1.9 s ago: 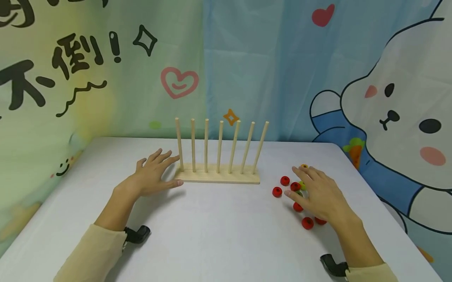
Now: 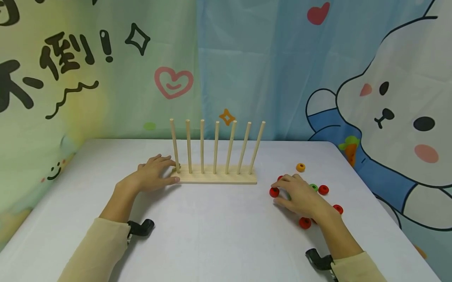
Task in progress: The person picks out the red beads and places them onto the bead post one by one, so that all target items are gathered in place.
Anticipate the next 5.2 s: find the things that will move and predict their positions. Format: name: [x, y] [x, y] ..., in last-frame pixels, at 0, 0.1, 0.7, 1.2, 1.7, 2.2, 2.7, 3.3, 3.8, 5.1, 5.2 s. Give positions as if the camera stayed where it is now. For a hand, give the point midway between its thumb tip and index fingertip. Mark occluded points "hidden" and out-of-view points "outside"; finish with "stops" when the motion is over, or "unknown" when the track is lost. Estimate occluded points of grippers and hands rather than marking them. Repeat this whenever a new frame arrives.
red wooden bead: [274, 192] [274, 192] [274, 197] [269, 194] [260, 191] [252, 184] [242, 176] [234, 169] [226, 160] [217, 138] [217, 135]
right hand: [277, 193] [277, 194] [277, 197] [270, 196] [262, 192] [254, 185] [245, 178] [237, 172] [230, 162] [221, 140] [221, 138]

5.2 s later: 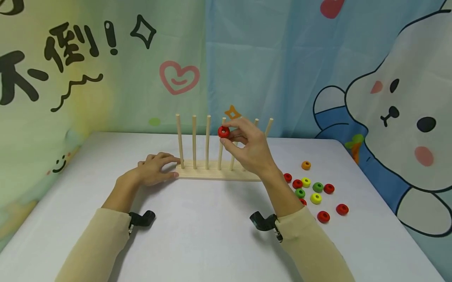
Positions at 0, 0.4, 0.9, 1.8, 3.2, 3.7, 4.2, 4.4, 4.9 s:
red wooden bead: [224, 132] [225, 127] [225, 120] [224, 118] [219, 168] stops
right hand: [228, 134] [229, 130] [229, 122] [228, 122] [235, 148] [240, 158] [247, 166] [252, 168] [261, 169]

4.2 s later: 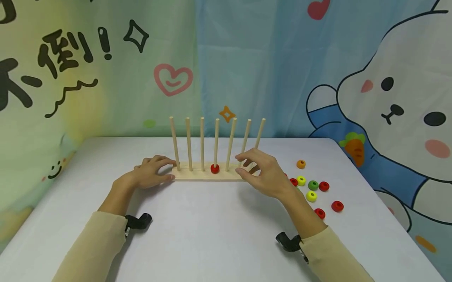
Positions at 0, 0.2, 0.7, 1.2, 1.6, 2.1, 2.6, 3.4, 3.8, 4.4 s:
right hand: [241, 165] [247, 167] [256, 168] [269, 168] [281, 171] [296, 171] [309, 175] [320, 176] [324, 179] [324, 182]

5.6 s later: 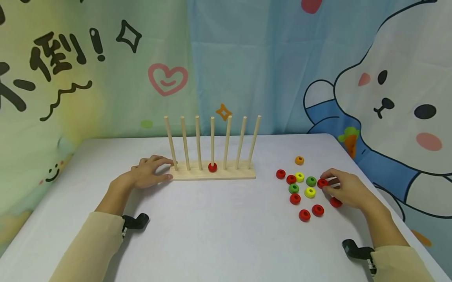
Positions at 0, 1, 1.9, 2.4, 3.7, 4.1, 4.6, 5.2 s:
red wooden bead: [322, 183] [321, 171] [306, 167] [297, 166] [271, 161] [261, 160] [253, 161] [239, 158]
right hand: [323, 183] [321, 170] [306, 167] [298, 165] [274, 161] [264, 161] [255, 162] [242, 159]

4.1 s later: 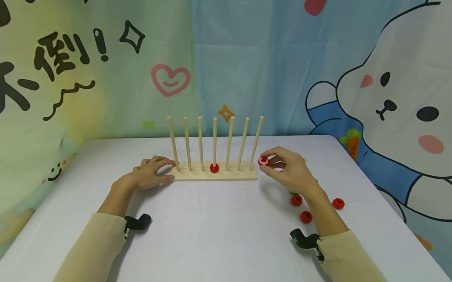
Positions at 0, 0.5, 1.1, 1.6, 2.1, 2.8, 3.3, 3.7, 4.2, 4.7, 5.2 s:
red wooden bead: [263, 161] [255, 162] [241, 159] [234, 158] [224, 154] [219, 142] [217, 137] [218, 125] [218, 119] [216, 117] [213, 163]
right hand: [266, 162] [257, 163] [244, 160] [235, 159] [227, 156] [222, 143] [220, 139] [220, 127] [221, 120] stops

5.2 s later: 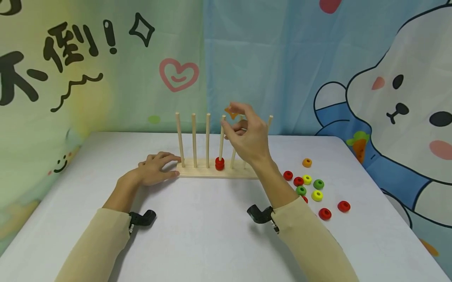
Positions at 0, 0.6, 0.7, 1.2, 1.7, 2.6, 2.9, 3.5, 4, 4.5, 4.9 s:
right hand: [231, 115] [235, 129] [236, 132] [246, 141] [257, 147] [279, 161] [288, 165] [297, 169] [307, 175] [319, 180] [329, 182]

